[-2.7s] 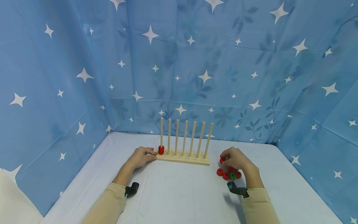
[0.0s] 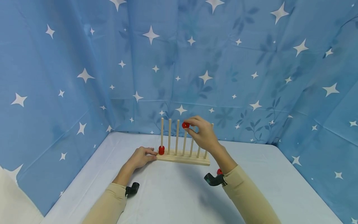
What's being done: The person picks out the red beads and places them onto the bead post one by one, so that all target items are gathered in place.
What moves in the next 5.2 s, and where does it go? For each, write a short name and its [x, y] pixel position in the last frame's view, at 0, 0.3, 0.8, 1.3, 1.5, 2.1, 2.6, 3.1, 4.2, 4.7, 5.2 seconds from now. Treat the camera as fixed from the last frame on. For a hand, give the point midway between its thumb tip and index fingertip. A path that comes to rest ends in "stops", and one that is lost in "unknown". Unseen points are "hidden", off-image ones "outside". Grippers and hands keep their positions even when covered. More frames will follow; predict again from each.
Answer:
red wooden bead: [186, 125] [181, 123] [173, 120] [167, 118] [165, 118] [163, 118] [163, 117] [162, 117] [162, 145] stops
right hand: [187, 126] [182, 123] [174, 121] [168, 118] [166, 118] [163, 118] [164, 118] [163, 118] [167, 116] [174, 115] [181, 121]

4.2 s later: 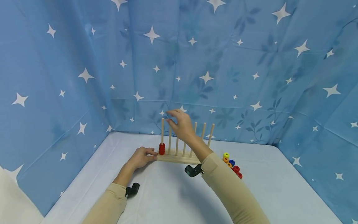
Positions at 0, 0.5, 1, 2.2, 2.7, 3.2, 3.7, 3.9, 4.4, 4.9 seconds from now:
right hand: [168, 116] [175, 115] [182, 121] [200, 131] [210, 131] [217, 131] [222, 135] [222, 139] [220, 150] [220, 157]

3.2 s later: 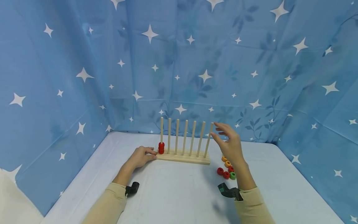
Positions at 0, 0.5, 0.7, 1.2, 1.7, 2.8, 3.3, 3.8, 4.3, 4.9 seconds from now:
red wooden bead: [220, 171] [220, 171] [220, 171] [220, 171] [220, 171] [220, 171] [220, 171] [219, 169] [218, 167] [220, 152]
right hand: [216, 129] [221, 134] [221, 137] [219, 148] [219, 155] [220, 169] [221, 171] [220, 171] [219, 169] [220, 153]

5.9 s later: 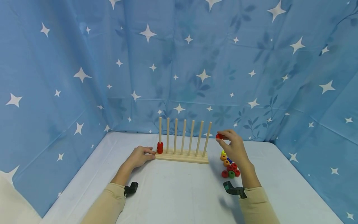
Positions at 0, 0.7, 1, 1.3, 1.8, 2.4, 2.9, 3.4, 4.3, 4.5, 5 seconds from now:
red wooden bead: [219, 136] [214, 135] [210, 134] [208, 133] [201, 131] [191, 126] [184, 125] [178, 121] [169, 120] [167, 119] [164, 117]
right hand: [220, 137] [215, 135] [212, 134] [208, 133] [202, 132] [191, 127] [185, 125] [179, 121] [170, 120] [168, 120] [165, 118]

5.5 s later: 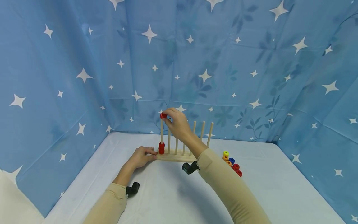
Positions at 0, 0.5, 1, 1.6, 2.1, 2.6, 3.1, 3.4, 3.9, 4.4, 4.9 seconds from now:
red wooden bead: [163, 116] [162, 117] [162, 117] [161, 124] [162, 141] stops
right hand: [164, 117] [164, 118] [163, 118] [164, 120] [168, 116] [176, 116] [188, 124] [193, 130] [200, 135] [210, 135] [216, 136]

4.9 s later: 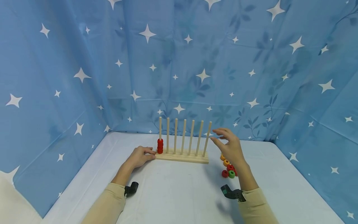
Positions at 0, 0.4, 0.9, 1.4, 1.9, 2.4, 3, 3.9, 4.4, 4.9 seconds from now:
red wooden bead: [225, 174] [225, 174] [225, 174] [225, 174] [225, 174] [225, 174] [225, 174] [220, 171] [219, 171] [217, 164]
right hand: [215, 135] [217, 139] [219, 145] [221, 151] [223, 157] [223, 162] [226, 173] [221, 173] [221, 174] [218, 167]

